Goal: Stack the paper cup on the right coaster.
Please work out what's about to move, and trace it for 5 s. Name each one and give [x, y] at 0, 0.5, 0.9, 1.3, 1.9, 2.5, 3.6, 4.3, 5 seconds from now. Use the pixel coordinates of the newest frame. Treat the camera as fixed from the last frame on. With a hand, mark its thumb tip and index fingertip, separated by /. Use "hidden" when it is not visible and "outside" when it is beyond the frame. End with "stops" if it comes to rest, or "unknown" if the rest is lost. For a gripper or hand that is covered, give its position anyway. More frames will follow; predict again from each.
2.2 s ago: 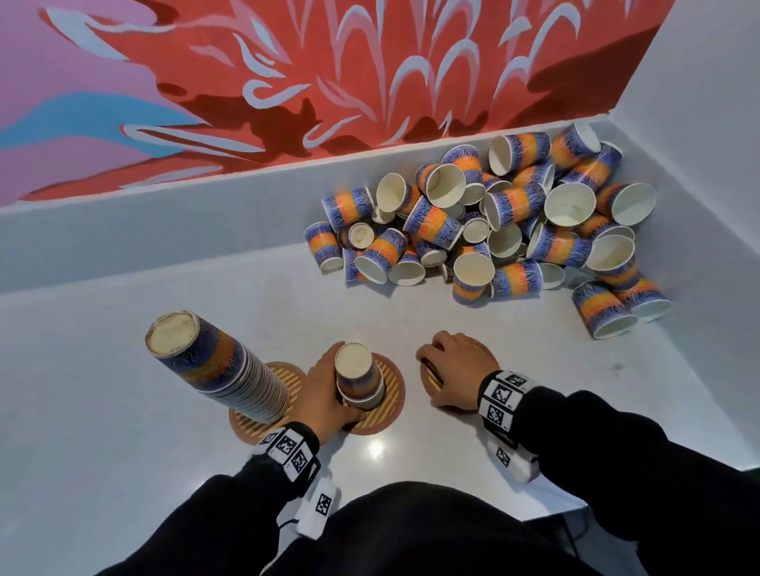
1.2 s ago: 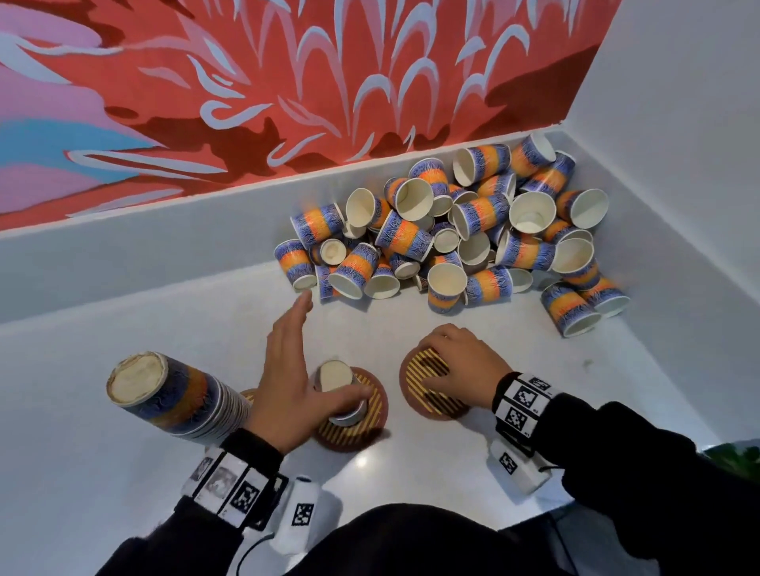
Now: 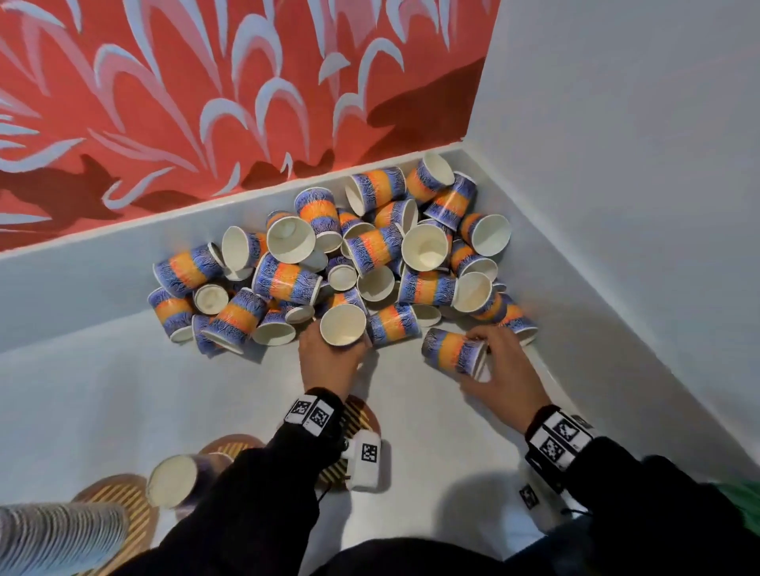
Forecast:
blue and orange paper cup: [343, 321] [358, 359] [313, 388] [322, 389] [253, 371] [144, 377] [107, 483] [135, 524] hidden
blue and orange paper cup: [455, 353] [373, 350] [316, 380] [326, 381] [249, 363] [125, 371] [87, 497] [135, 531] hidden
blue and orange paper cup: [393, 324] [390, 325] [388, 325] [346, 346] [246, 353] [116, 358] [72, 507] [135, 538] hidden
blue and orange paper cup: [285, 280] [285, 280] [285, 280] [285, 280] [262, 333] [239, 387] [148, 456] [174, 483] [174, 483]
blue and orange paper cup: hidden hidden hidden hidden hidden hidden hidden [141, 445] [248, 353]
left hand: [372, 342]/[338, 328] [374, 389]/[357, 341] [335, 407]/[303, 372] [339, 411]/[313, 373] [295, 384]/[233, 350] [196, 395]/[107, 345] [146, 534]/[96, 442] [156, 521]/[119, 412] [273, 384]/[285, 396]
right hand: [461, 379]/[468, 341] [368, 377]/[366, 316] [399, 329]/[405, 322] [369, 350]/[368, 348] [308, 348]/[291, 325] [243, 424]/[240, 369] [104, 495]/[133, 401] [217, 408]/[225, 359] [309, 341]/[335, 301]

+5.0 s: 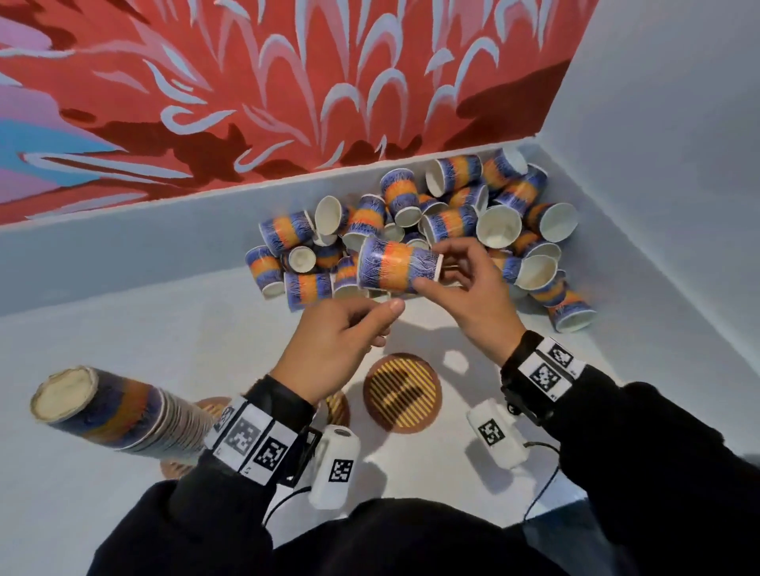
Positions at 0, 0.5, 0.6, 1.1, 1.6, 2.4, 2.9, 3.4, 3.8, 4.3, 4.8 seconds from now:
blue and orange paper cup: [398, 266] [487, 285] [489, 293] [477, 332] [486, 335] [429, 281] [447, 292] [401, 293] [395, 291] [384, 293] [323, 366]
blue and orange paper cup: [541, 278] [541, 278] [538, 275] [517, 303] [495, 306] [409, 272] [428, 287] [387, 287] [383, 287] [370, 289] [312, 366]
blue and orange paper cup: [482, 292] [482, 292] [482, 292] hidden hidden [466, 312] [447, 328] [416, 317] [407, 314] [400, 302] [340, 364]
blue and orange paper cup: [489, 265] [489, 265] [489, 265] [489, 265] [489, 265] [489, 265] [489, 265] [460, 280] [449, 281] [415, 334] [372, 361]
left hand: [400, 301]/[398, 320] [494, 310]/[468, 272] [496, 322]/[469, 277] [483, 359]/[460, 319] [506, 365]/[479, 316] [451, 294]/[412, 261] [481, 312]/[439, 276] [437, 317]/[359, 253] [429, 309]/[359, 246] [420, 319]/[367, 252] [332, 408]/[337, 314]
right hand: [413, 282]/[434, 253] [513, 315]/[542, 271] [527, 304]/[556, 259] [515, 309]/[534, 266] [500, 320]/[513, 270] [486, 338]/[493, 310] [465, 352]/[467, 316] [462, 300]/[453, 263] [461, 291]/[452, 260] [416, 355]/[418, 311] [366, 376]/[368, 328]

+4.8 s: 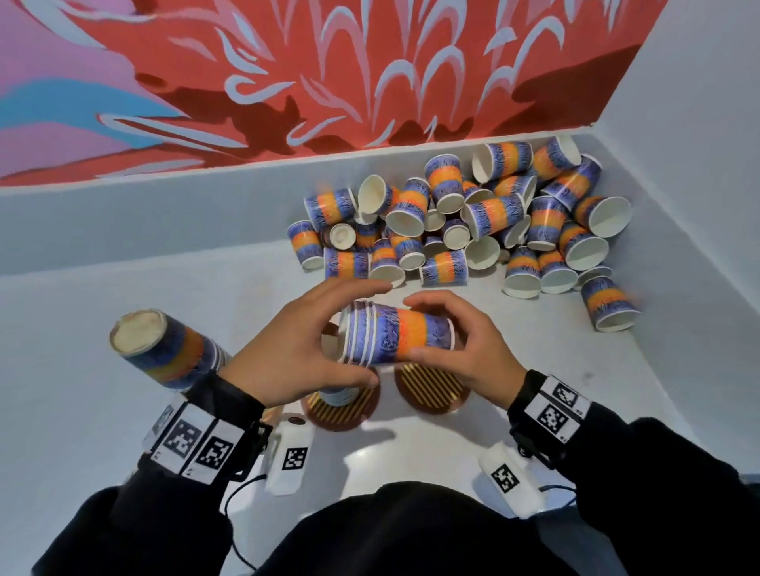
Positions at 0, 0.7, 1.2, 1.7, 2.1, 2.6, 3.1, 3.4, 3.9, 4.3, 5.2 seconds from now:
blue and orange paper cup: [370, 333] [311, 375] hidden hidden hidden hidden hidden hidden hidden hidden hidden
blue and orange paper cup: [359, 333] [311, 380] hidden hidden hidden hidden hidden hidden hidden hidden hidden
blue and orange paper cup: [385, 334] [312, 368] hidden hidden hidden hidden hidden hidden hidden hidden hidden
blue and orange paper cup: [416, 335] [325, 351] stops
blue and orange paper cup: [608, 304] [608, 304] [608, 304] [608, 304] [599, 300] [589, 308] [563, 318] [563, 315] [519, 302] [520, 279] [498, 266]
blue and orange paper cup: [521, 273] [521, 273] [521, 273] [521, 273] [521, 273] [560, 260] [723, 285] [723, 285] [723, 285] [691, 266] [722, 168]
left hand: [378, 372]/[390, 283] [336, 392]/[313, 292] [370, 306]/[348, 234] [512, 305]/[513, 269] [523, 312]/[530, 286] [507, 298]/[522, 278] [540, 345]/[539, 324] [552, 357]/[528, 329] [534, 326]/[533, 271] [549, 291]/[522, 237] [524, 290]/[495, 232]
right hand: [411, 346]/[415, 301] [310, 344]/[327, 291] [391, 315]/[396, 291] [543, 317]/[566, 295] [571, 323]/[611, 296] [577, 319]/[606, 292] [553, 322]/[582, 298] [561, 317]/[587, 295] [601, 361]/[562, 328] [547, 356]/[543, 320] [550, 274]/[552, 283]

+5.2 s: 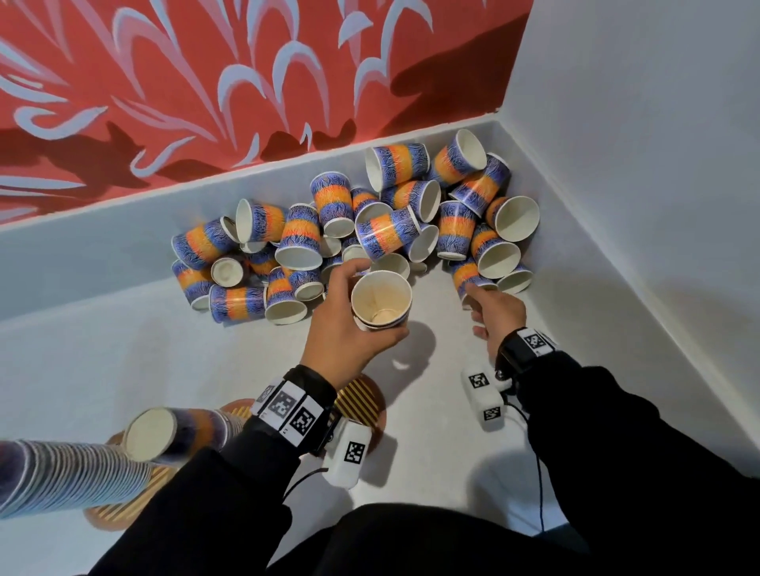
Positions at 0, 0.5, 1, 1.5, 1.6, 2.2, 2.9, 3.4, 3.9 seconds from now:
blue and orange paper cup: [381, 300] [364, 333] [370, 340] [337, 325] [343, 323] [387, 327] [150, 366] [94, 458] hidden
blue and orange paper cup: [380, 316] [343, 333] [350, 364] [293, 384] [306, 388] hidden outside hidden hidden
blue and orange paper cup: [470, 283] [429, 290] [373, 330] [336, 314] [342, 312] [383, 316] [140, 367] [109, 460] hidden
blue and orange paper cup: [387, 232] [387, 232] [387, 232] [444, 387] [444, 389] [406, 349] [243, 329] [144, 403] hidden
left hand: [409, 328]/[369, 264] [375, 363]/[360, 311] [393, 368]/[370, 314] [370, 348]/[331, 295] [376, 346]/[332, 287] [410, 372]/[368, 279] [150, 424]/[99, 315] [151, 480]/[111, 382] [131, 403]/[108, 332]
right hand: [464, 286]/[468, 296] [450, 296]/[452, 297] [436, 314]/[424, 289] [468, 393]/[427, 366] [459, 399]/[435, 373] [396, 379]/[397, 324] [250, 370]/[257, 294] [98, 445]/[85, 363] [208, 385]/[204, 351]

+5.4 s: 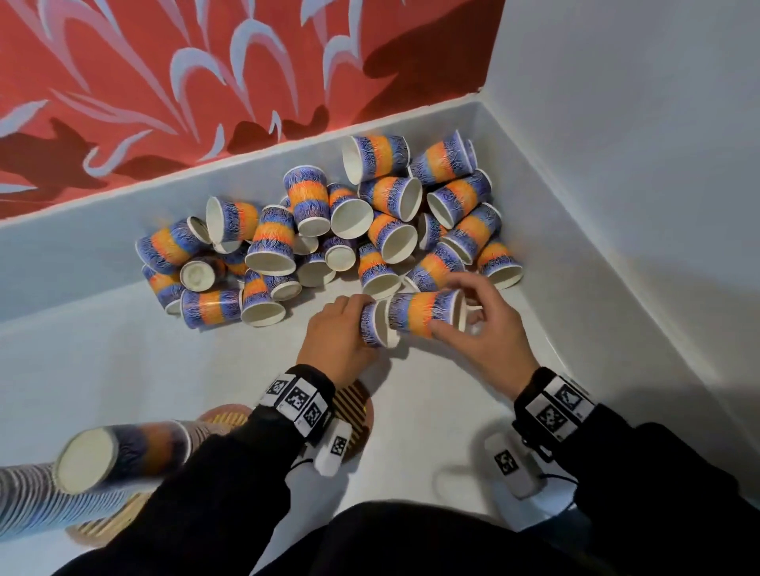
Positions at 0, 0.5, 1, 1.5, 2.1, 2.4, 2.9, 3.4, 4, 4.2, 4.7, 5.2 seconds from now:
blue and orange paper cup: [376, 323] [367, 338] [349, 334] [350, 347] [360, 356] [343, 349] [330, 341] [327, 301] [297, 318] [279, 332] [21, 452] [17, 527]
blue and orange paper cup: [427, 312] [387, 331] [358, 321] [358, 335] [363, 347] [344, 339] [329, 330] [312, 288] [275, 312] [260, 330] [12, 470] [18, 538]
blue and orange paper cup: [433, 270] [433, 270] [426, 274] [420, 292] [361, 320] [345, 328] [328, 319] [300, 279] [257, 308] [240, 329] [3, 486] [18, 548]
blue and orange paper cup: [475, 232] [475, 232] [475, 232] [475, 232] [475, 232] [475, 232] [421, 297] [389, 336] [363, 318] [338, 327] [96, 378] [92, 461]
left hand: [379, 351]/[368, 306] [382, 364]/[372, 315] [372, 358]/[344, 305] [367, 373]/[345, 323] [381, 380]/[355, 315] [364, 372]/[333, 318] [355, 348]/[318, 301] [349, 312]/[287, 259] [306, 332]/[253, 282] [253, 345]/[215, 275] [97, 490]/[41, 383] [15, 544]/outside
right hand: [433, 326]/[445, 283] [378, 328]/[381, 289] [415, 258]/[433, 274] [407, 313]/[429, 272] [390, 351]/[383, 305] [409, 315]/[406, 275] [427, 308]/[428, 278] [397, 357]/[397, 314] [366, 338]/[363, 295] [350, 330]/[341, 293] [62, 439]/[90, 339] [66, 465]/[85, 394]

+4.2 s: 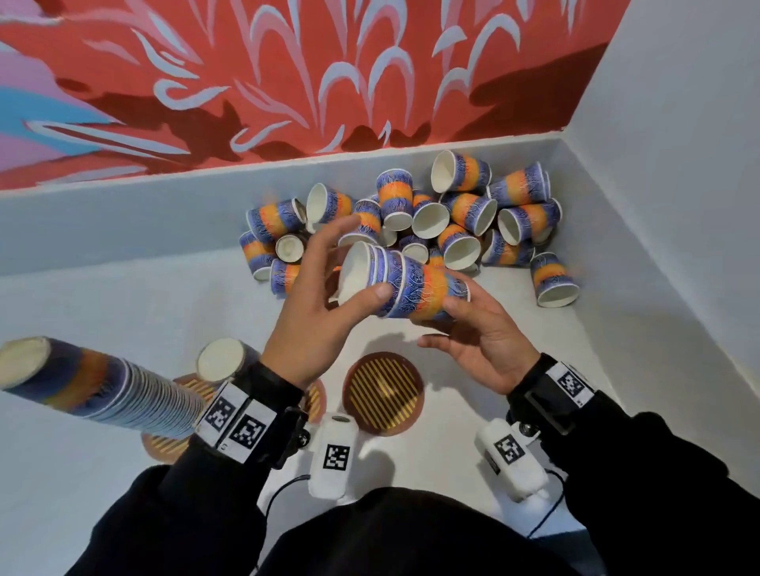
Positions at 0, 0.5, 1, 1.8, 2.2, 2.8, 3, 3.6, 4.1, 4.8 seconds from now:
blue and orange paper cup: [392, 285] [220, 320] [187, 386] hidden hidden hidden hidden hidden hidden hidden
blue and orange paper cup: [378, 280] [211, 332] [186, 394] hidden hidden hidden hidden hidden hidden hidden
blue and orange paper cup: [363, 276] [203, 342] [185, 402] hidden hidden hidden hidden hidden hidden hidden
blue and orange paper cup: [435, 293] [257, 287] [224, 361] stops
blue and orange paper cup: [440, 273] [440, 273] [440, 273] [440, 273] [440, 273] [441, 303] [441, 295] [451, 329] [412, 308] [428, 301]
blue and orange paper cup: [553, 280] [553, 280] [553, 280] [553, 280] [545, 273] [532, 283] [515, 300] [462, 384] [447, 384] [429, 325]
left hand: [387, 282]/[361, 226] [252, 369]/[233, 277] [190, 394]/[182, 294] [433, 307]/[440, 283] [433, 308]/[443, 281] [457, 314]/[430, 301] [451, 314]/[437, 300] [458, 359]/[452, 303] [432, 328]/[399, 271] [445, 332]/[411, 273]
right hand: [442, 299]/[431, 272] [257, 312]/[279, 250] [226, 348]/[242, 301] [495, 314]/[522, 293] [511, 296]/[555, 276] [542, 299]/[546, 282] [529, 312]/[527, 289] [474, 347]/[466, 340] [435, 397]/[440, 349] [435, 350]/[449, 288]

